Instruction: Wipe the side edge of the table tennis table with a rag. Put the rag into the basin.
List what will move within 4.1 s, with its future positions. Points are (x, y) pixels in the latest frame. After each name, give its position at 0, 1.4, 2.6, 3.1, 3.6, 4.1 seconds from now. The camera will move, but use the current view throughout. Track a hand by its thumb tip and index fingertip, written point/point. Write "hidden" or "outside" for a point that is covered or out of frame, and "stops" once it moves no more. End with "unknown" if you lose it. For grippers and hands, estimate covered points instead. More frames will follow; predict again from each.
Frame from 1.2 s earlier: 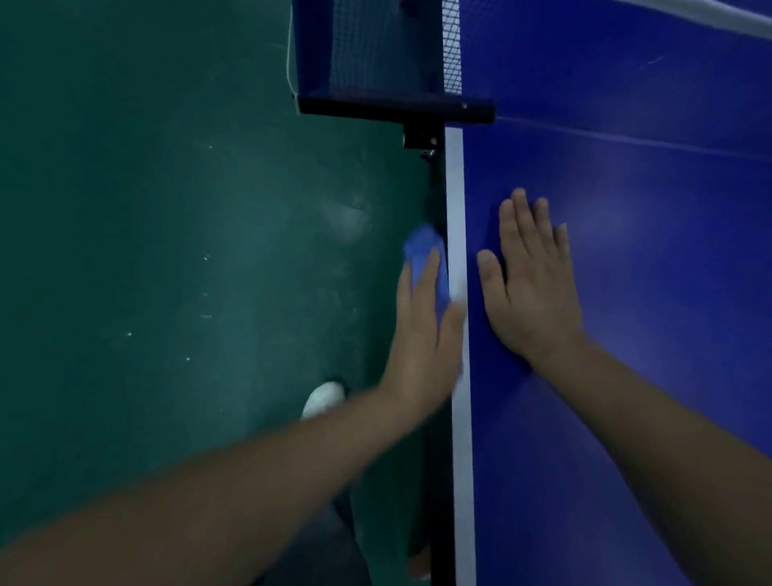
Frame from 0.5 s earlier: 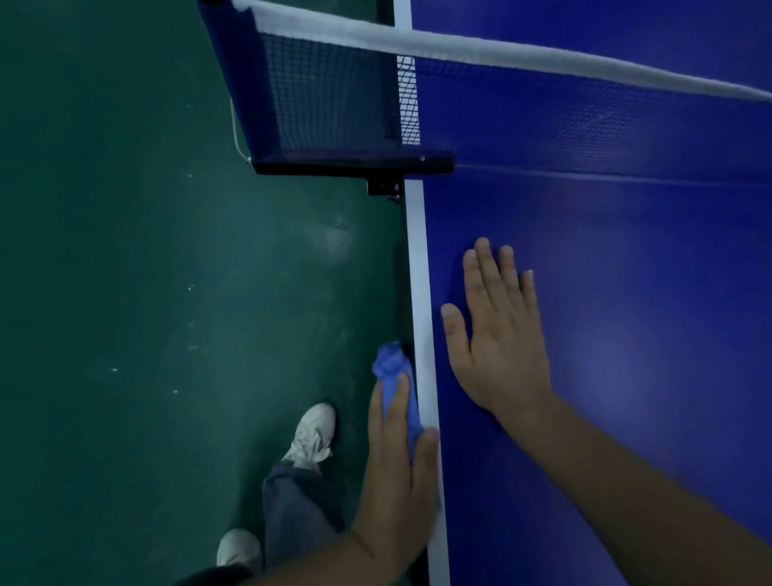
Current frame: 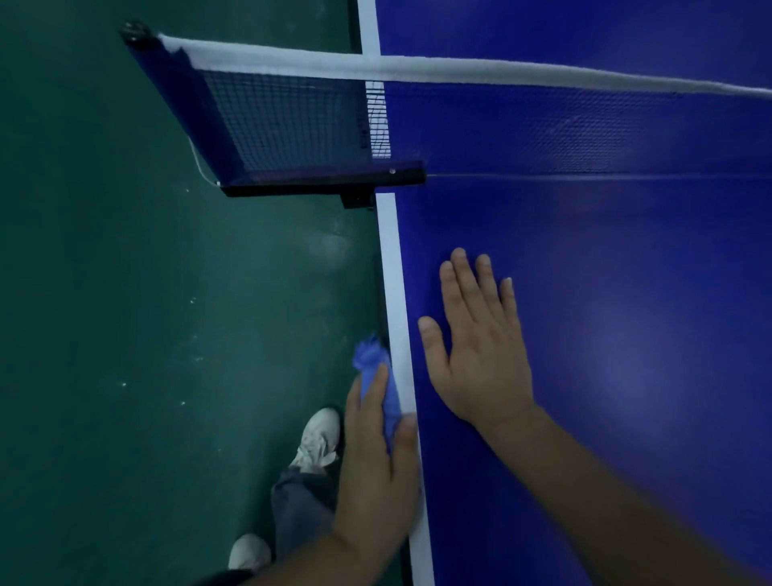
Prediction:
blue rag: (379, 384) (485, 187) (386, 224) (388, 322) outside hidden
left hand: (409, 409)/(391, 357) (373, 222)/(349, 176) (372, 223)/(349, 189) (345, 257)/(350, 213) outside unknown
right hand: (431, 315)/(452, 263) (508, 198)/(504, 173) (380, 261)/(379, 230) (373, 355)/(395, 321) outside unknown

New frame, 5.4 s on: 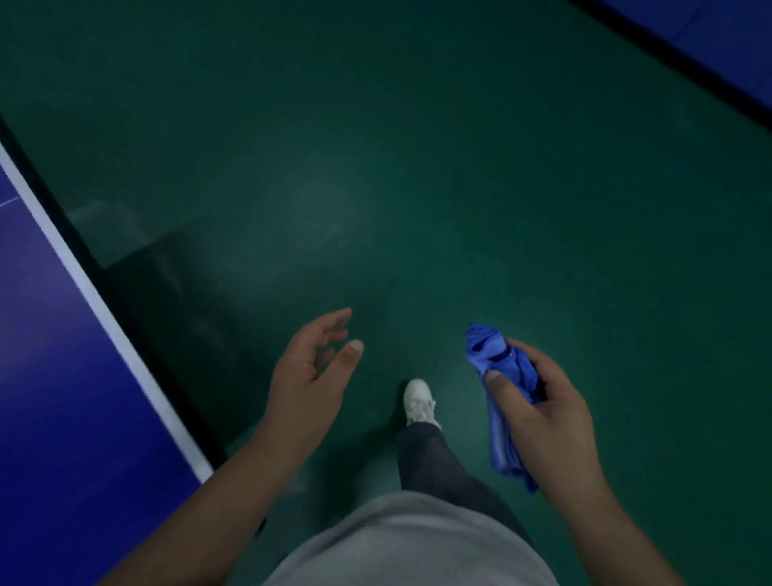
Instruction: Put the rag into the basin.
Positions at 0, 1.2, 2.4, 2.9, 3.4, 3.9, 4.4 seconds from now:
blue rag: (504, 396) outside outside outside outside outside outside
left hand: (355, 345)/(353, 315) outside outside outside outside outside outside
right hand: (488, 380)/(495, 351) outside outside outside outside outside outside

